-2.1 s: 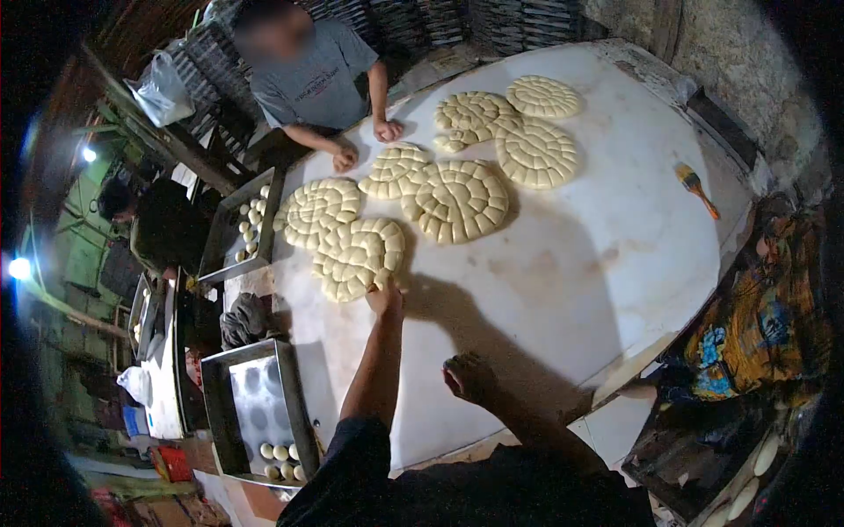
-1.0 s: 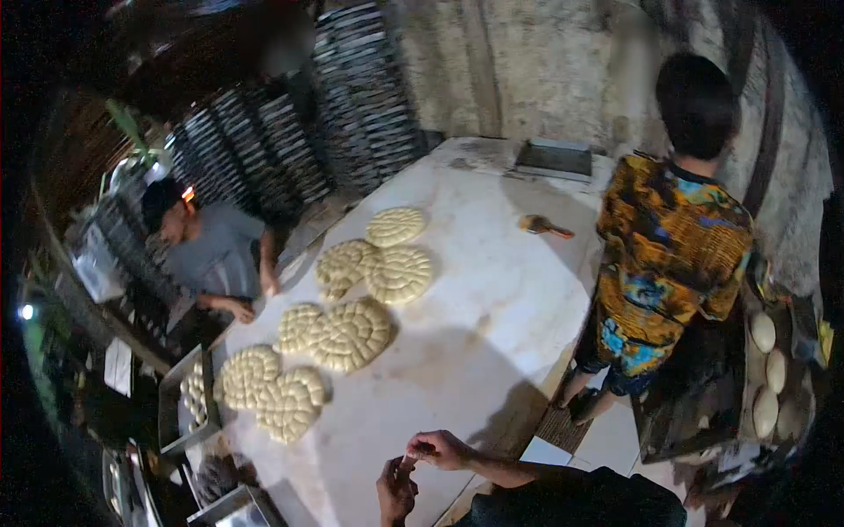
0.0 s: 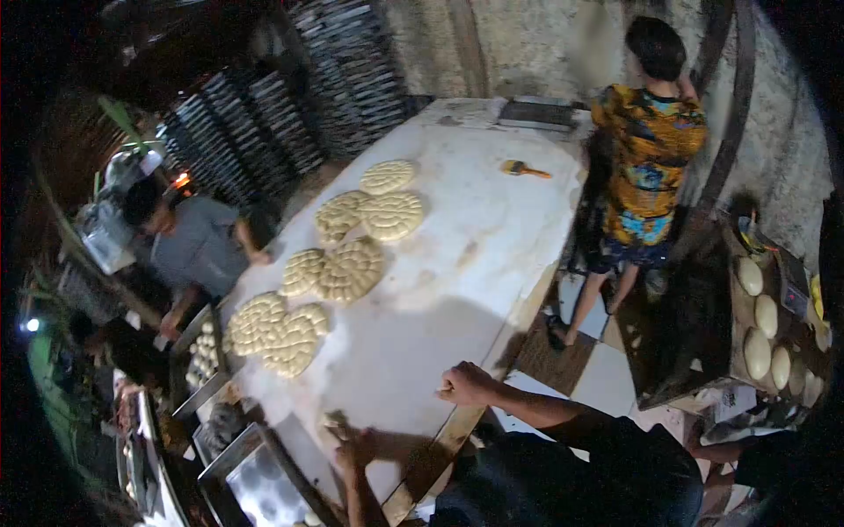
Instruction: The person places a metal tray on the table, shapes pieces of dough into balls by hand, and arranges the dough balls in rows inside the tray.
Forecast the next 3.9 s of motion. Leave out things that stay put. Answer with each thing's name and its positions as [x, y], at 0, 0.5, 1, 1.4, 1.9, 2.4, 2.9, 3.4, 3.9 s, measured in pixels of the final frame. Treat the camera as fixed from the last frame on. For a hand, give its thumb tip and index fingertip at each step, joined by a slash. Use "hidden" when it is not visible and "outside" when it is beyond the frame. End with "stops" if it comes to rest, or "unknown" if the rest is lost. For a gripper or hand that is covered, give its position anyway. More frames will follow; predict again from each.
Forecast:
pale dough ball: hidden [409, 513] hidden hidden hidden hidden [305, 515] outside hidden
pale dough ball: hidden hidden hidden hidden [419, 381] [402, 367] [405, 383] outside hidden
left hand: [364, 431]/[348, 421] [406, 509]/[416, 508] [373, 475]/[380, 479] [368, 482]/[363, 472] [359, 467]/[353, 461] [335, 461]/[330, 456] [312, 523]/[300, 511] outside [285, 389]/[288, 388]
right hand: [437, 394]/[453, 388] [418, 506]/[420, 502] [386, 436]/[389, 433] [430, 393]/[430, 383] [403, 375]/[402, 369] [386, 364]/[383, 362] [385, 387]/[386, 386] outside [391, 397]/[393, 394]

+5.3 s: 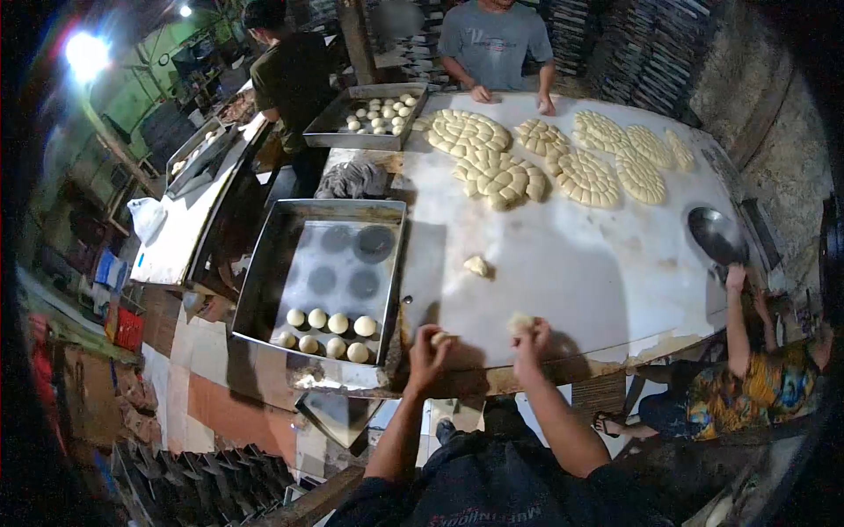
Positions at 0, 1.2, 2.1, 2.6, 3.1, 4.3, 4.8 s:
pale dough ball: [439, 340] hidden hidden [258, 327] stops
pale dough ball: [521, 324] hidden [331, 303] [273, 329] stops
left hand: [449, 336]/[439, 329] [467, 324]/[472, 313] [257, 325]/[257, 317] [316, 282]/[311, 251] [518, 185]/[504, 189] [460, 348]/[456, 337] [495, 342]/[497, 331]
right hand: [524, 319]/[534, 315] [567, 304]/[568, 296] [318, 296]/[312, 285] [422, 262]/[421, 259] [593, 296]/[594, 300] [591, 308]/[590, 309] [555, 334]/[556, 326]

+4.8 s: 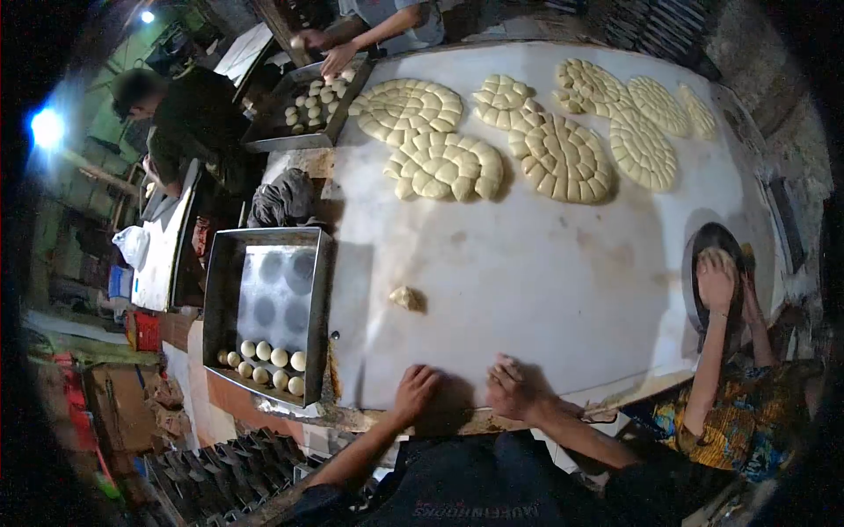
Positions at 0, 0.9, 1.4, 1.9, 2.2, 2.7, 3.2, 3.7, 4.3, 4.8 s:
pale dough ball: [515, 363] [488, 341] [253, 337] [235, 340] stops
pale dough ball: hidden hidden hidden hidden hidden [387, 179] [373, 326] [361, 369] hidden hidden
left hand: [429, 377]/[431, 367] [406, 358]/[410, 342] [225, 340]/[217, 325] [254, 329]/[240, 299] [387, 174]/[383, 166] [391, 171]/[383, 171] [357, 317]/[367, 308] [369, 368]/[367, 363] [416, 373]/[418, 357] [406, 342]/[397, 333]
right hand: [496, 376]/[499, 366] [478, 330]/[482, 326] [239, 341]/[233, 328] [322, 303]/[324, 300] [513, 337]/[518, 339] [551, 329]/[555, 327] [502, 331]/[508, 322] [484, 356]/[493, 349] [500, 357]/[503, 351] [407, 301]/[412, 296]

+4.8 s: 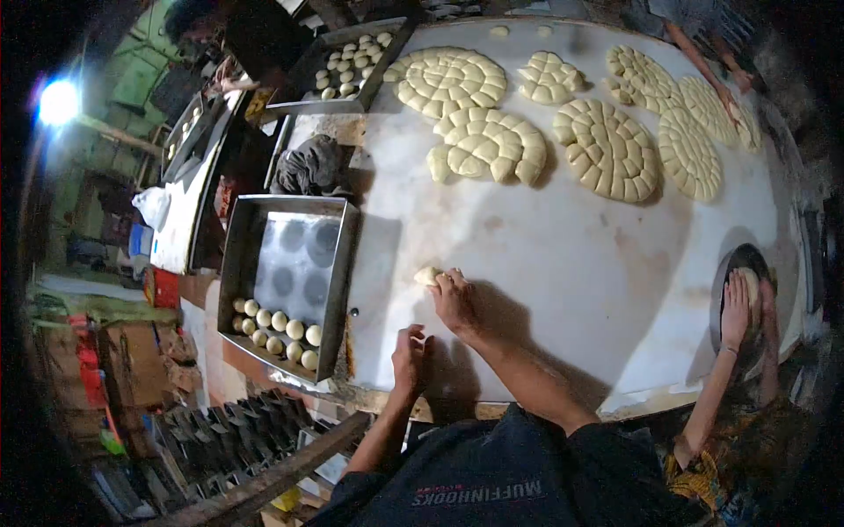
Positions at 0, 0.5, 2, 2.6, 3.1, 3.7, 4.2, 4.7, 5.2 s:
small irregular dough scrap: [429, 277] [519, 325] [453, 263] stops
pale dough ball: hidden hidden hidden [547, 362] [546, 332] [521, 297] [394, 334] hidden hidden
left hand: [426, 329]/[419, 319] [514, 329]/[514, 323] [400, 413]/[403, 401] [400, 346]/[401, 332] [404, 313]/[405, 306] [417, 306]/[419, 295] [285, 313]/[286, 295] [305, 291]/[290, 256] [452, 147]/[432, 147]
right hand: [432, 286]/[438, 280] [527, 321]/[528, 318] [401, 407]/[415, 411] [536, 361]/[547, 355] [544, 318]/[548, 311] [513, 290]/[519, 288] [367, 337]/[368, 322] [430, 306]/[434, 300] [563, 345]/[560, 348]

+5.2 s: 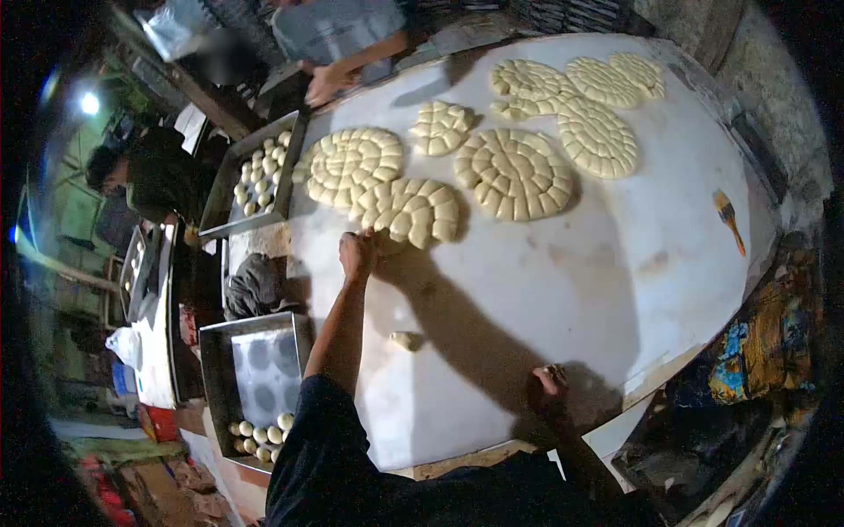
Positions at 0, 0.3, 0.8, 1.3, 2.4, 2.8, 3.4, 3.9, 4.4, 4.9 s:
pale dough ball: [368, 241] [360, 253] [366, 403] [378, 439] hidden hidden [283, 395] stops
pale dough ball: hidden hidden hidden [470, 407] [517, 387] [427, 399] [296, 398] stops
rough dough lump: hidden hidden hidden hidden hidden [653, 367] [653, 367] [642, 324] [619, 367] [460, 340]
pale dough ball: hidden hidden [376, 295] [376, 295] [376, 295] [376, 295] [376, 295] [376, 295] [380, 266] [350, 402]
left hand: [370, 229]/[353, 235] [364, 239]/[357, 248] [359, 398]/[359, 390] [379, 441]/[371, 434] [423, 420]/[421, 409] [414, 391]/[409, 377] [284, 400]/[271, 383] [270, 408]/[260, 397] [394, 266]/[372, 254] [365, 404]/[353, 401]
right hand: [539, 369]/[537, 373] [533, 356]/[535, 354] [490, 387]/[489, 385] [460, 423]/[473, 410] [509, 385]/[508, 373] [487, 357]/[488, 352] [281, 415]/[275, 401] [632, 325]/[651, 310] [612, 376]/[618, 348] [465, 377]/[473, 352]

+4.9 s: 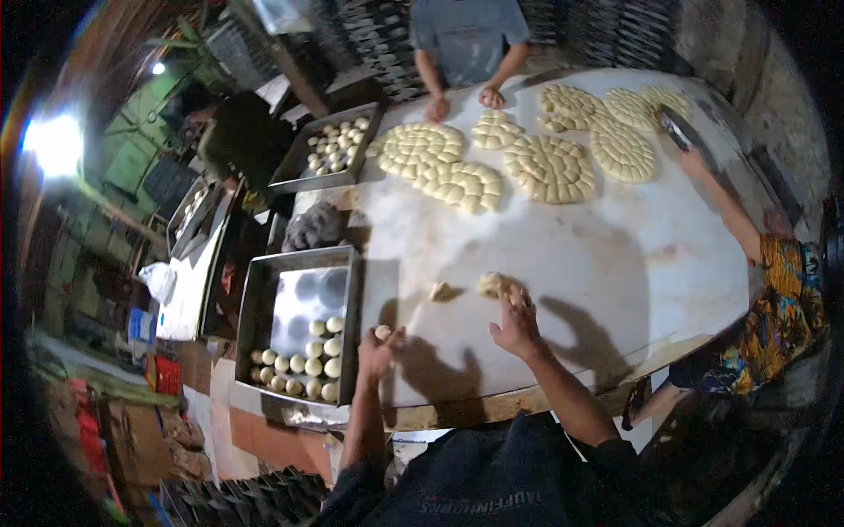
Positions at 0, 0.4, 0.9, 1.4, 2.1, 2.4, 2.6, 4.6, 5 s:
pale dough ball: [384, 333] [379, 396] hidden hidden hidden hidden hidden [294, 348] [294, 348]
pale dough ball: hidden [413, 375] hidden hidden [543, 276] [524, 290] [510, 300] [300, 328] [300, 328]
soft dough piece: hidden hidden hidden hidden hidden hidden hidden [384, 350] [402, 392]
left hand: [400, 329]/[387, 331] [390, 392]/[371, 392] [422, 374]/[412, 362] [453, 364]/[452, 353] [407, 313]/[407, 304] [418, 366]/[420, 350] [315, 348]/[311, 332] [389, 342]/[389, 333] [379, 401]/[360, 388]
right hand: [493, 312]/[504, 287] [404, 381]/[411, 363] [564, 344]/[570, 336] [549, 351]/[551, 342] [531, 263]/[535, 259] [526, 314]/[524, 309] [488, 292]/[492, 297] [517, 322]/[515, 321] [408, 393]/[420, 373]

